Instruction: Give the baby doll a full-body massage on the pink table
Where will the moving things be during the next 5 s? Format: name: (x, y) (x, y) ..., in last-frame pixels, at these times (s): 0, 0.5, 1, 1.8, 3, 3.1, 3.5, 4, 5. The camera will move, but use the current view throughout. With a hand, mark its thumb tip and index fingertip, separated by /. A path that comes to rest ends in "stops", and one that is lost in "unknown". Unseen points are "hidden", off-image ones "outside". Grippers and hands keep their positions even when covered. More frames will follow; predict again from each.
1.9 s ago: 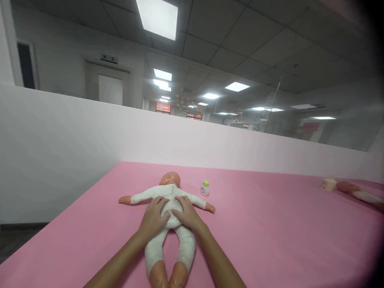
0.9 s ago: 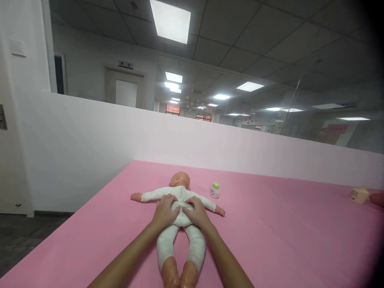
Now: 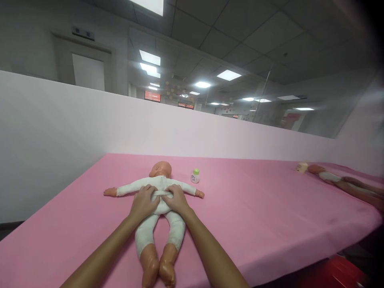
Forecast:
right hand: (163, 197)/(164, 193) (163, 197)/(165, 188) (163, 196)/(165, 190) (163, 194)/(166, 189) (164, 194)/(166, 185) (163, 193)/(166, 186) (164, 194)/(167, 189) (164, 193)/(166, 187) (164, 193)/(167, 185)

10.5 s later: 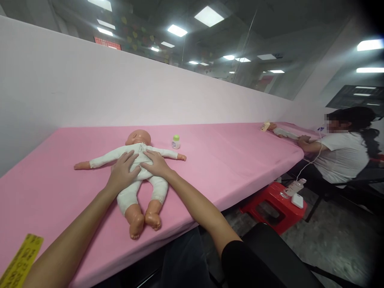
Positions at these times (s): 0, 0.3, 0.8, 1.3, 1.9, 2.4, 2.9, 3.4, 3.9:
right hand: (140, 164)/(142, 151) (141, 164)/(141, 151) (142, 163)/(143, 153) (142, 165)/(146, 154) (145, 164)/(149, 157) (144, 162)/(147, 159) (143, 164)/(145, 160) (141, 165)/(143, 156) (139, 166)/(142, 154)

